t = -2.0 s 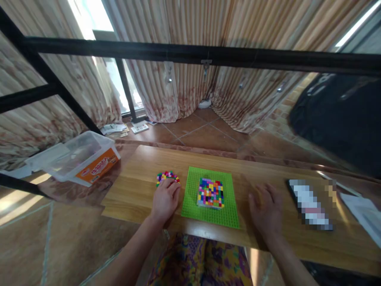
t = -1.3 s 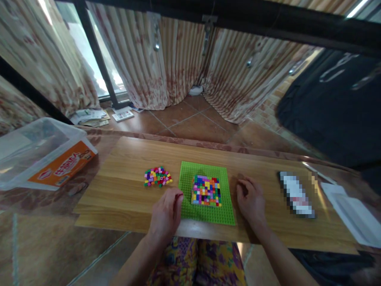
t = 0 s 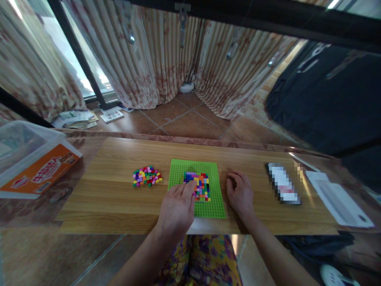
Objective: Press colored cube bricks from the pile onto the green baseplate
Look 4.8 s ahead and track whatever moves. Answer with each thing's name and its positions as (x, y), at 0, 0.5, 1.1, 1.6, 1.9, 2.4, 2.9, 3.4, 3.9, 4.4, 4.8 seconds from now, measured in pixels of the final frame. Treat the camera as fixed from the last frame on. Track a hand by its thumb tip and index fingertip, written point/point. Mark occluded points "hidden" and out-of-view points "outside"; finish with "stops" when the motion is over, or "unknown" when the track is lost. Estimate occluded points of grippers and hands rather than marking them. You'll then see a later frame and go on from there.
small dark cube brick: hidden hidden hidden hidden hidden hidden hidden (185, 195) (194, 195) (193, 193) (190, 192)
left hand: (192, 194)/(197, 183) (194, 192)/(198, 178) (191, 199)/(194, 182) (193, 201)/(198, 184) (192, 202)/(199, 190) (152, 190)/(146, 180) (150, 188)/(151, 181) (183, 198)/(187, 195) (193, 195)/(197, 195) (192, 191)/(195, 191) (188, 193)/(192, 188)

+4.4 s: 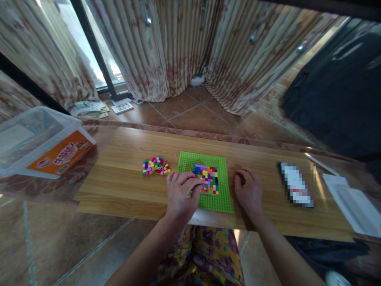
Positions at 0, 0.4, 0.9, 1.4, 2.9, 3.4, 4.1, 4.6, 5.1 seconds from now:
left hand: (200, 184)/(203, 184) (196, 184)/(200, 181) (200, 180)/(198, 169) (201, 181)/(200, 172) (160, 172)/(162, 171) (160, 174)/(163, 174) (197, 185)/(200, 185) (196, 184)/(192, 175) (197, 185)/(190, 174)

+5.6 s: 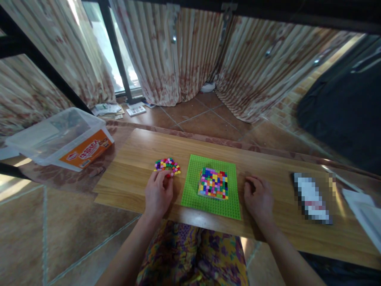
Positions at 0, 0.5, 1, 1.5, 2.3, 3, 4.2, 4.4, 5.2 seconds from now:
small magenta cube brick: hidden hidden hidden (205, 187) (205, 185) (186, 186) (179, 179) (187, 183) (204, 180)
left hand: (171, 179)/(172, 174) (171, 177)/(172, 176) (175, 182)/(177, 182) (203, 189)/(208, 190) (206, 187)/(206, 189) (188, 189)/(189, 188) (180, 182)/(178, 178) (188, 187)/(185, 178) (203, 187)/(205, 179)

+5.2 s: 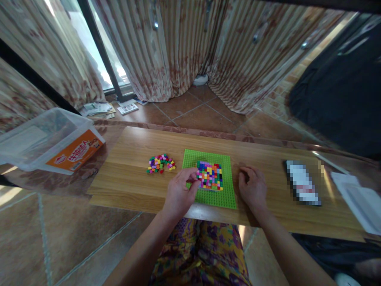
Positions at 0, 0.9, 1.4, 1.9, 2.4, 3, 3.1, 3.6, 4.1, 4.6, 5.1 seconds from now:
small cube brick: hidden hidden hidden hidden hidden (194, 180) (199, 183) (206, 185) stops
left hand: (197, 181)/(199, 172) (194, 180)/(198, 173) (198, 177)/(197, 170) (198, 178)/(198, 174) (173, 169)/(176, 168) (192, 181)/(195, 180) (198, 185)/(201, 185) (205, 185)/(208, 185) (207, 183)/(210, 183) (207, 182)/(209, 183) (207, 184)/(209, 186)

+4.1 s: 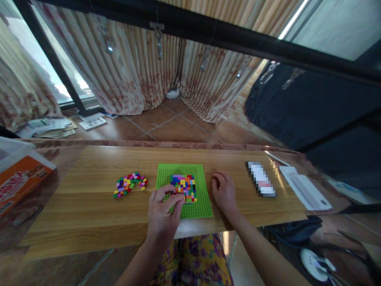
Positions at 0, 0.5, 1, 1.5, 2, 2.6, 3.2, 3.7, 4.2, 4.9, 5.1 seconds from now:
small cube brick: hidden hidden hidden hidden hidden hidden hidden hidden (164, 200) (181, 199) (181, 199)
left hand: (181, 198)/(185, 197) (182, 197)/(183, 198) (181, 199)/(184, 201) (182, 199)/(184, 201) (182, 199)/(184, 201) (182, 199)/(184, 201) (144, 199)/(146, 194) (143, 192)/(146, 188) (163, 203)/(167, 200) (180, 202)/(183, 196) (181, 201)/(182, 196)

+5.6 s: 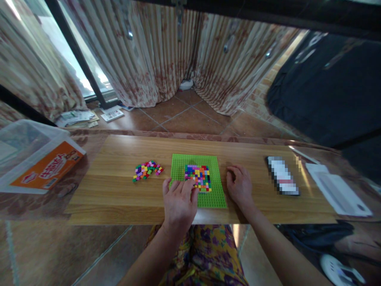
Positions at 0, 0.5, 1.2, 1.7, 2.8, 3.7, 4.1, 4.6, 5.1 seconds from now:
left hand: (196, 187)/(196, 186) (194, 189)/(197, 187) (195, 192)/(203, 189) (193, 193)/(201, 188) (151, 174)/(150, 175) (192, 190)/(193, 189) (192, 185)/(192, 186) (191, 186)/(193, 187) (177, 190)/(181, 189)

